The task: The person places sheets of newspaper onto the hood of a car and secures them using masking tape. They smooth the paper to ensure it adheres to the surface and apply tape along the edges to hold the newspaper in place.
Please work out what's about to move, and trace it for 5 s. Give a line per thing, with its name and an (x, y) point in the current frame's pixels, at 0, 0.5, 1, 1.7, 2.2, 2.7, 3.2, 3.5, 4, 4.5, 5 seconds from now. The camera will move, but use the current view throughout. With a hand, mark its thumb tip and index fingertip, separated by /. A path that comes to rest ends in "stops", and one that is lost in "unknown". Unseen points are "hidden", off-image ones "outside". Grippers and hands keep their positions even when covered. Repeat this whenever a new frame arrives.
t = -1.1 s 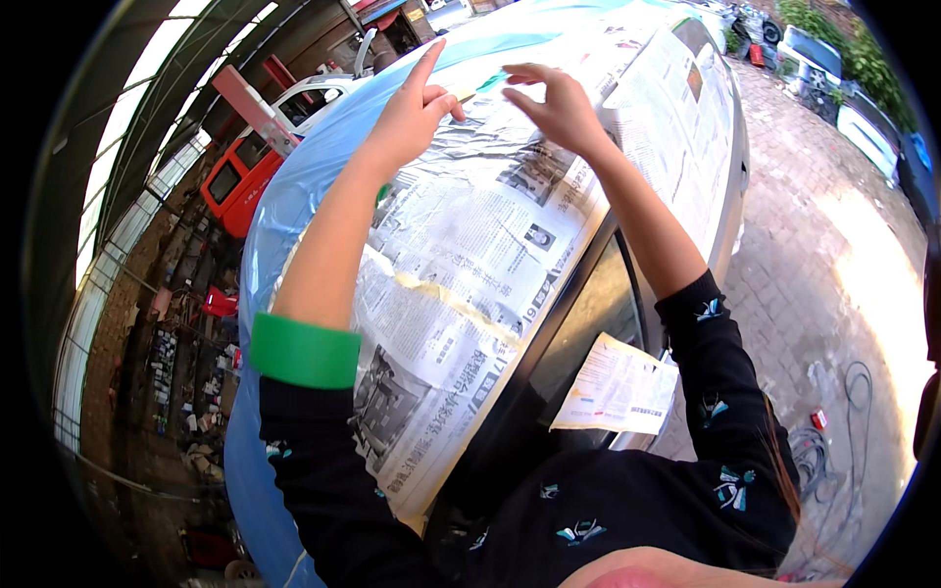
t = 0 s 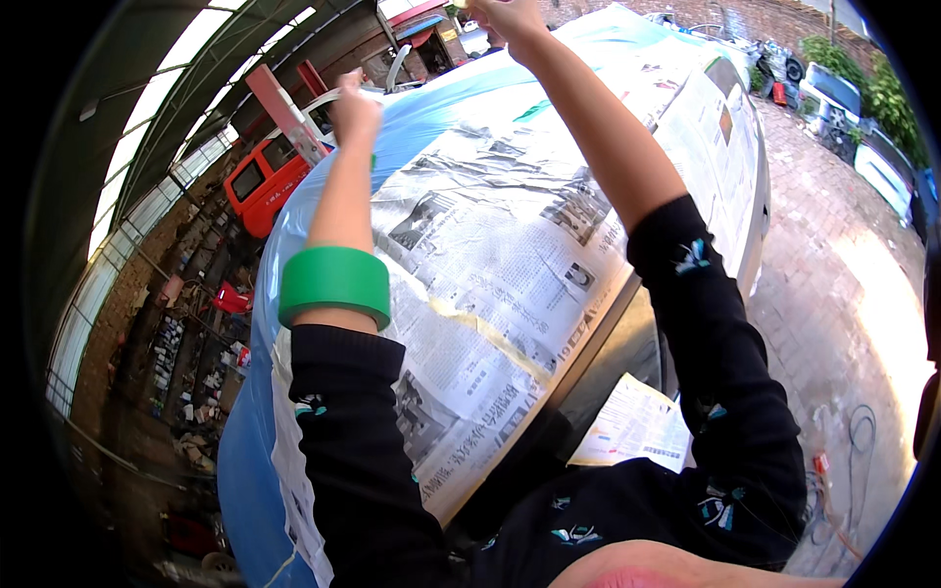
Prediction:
yellow masking tape roll: (357, 91) hidden hidden hidden hidden hidden hidden (446, 133) (382, 128) (337, 410) outside
left hand: (373, 97)/(372, 75) (494, 134)/(494, 132) (492, 132)/(483, 121) (491, 128)/(486, 119) (495, 127)/(490, 122) (495, 129)/(489, 123) (497, 127)/(491, 122) (489, 128)/(483, 120) (423, 101)/(416, 93) (251, 243)/(248, 193) outside
right hand: (473, 8)/(477, 18) (500, 90)/(486, 101) (501, 96)/(498, 116) (495, 93)/(496, 117) (491, 91)/(498, 118) (495, 100)/(501, 112) (477, 102)/(490, 113) (487, 107)/(495, 111) (499, 116)/(497, 114) (510, 125)/(506, 123) (450, 82)/(447, 76)

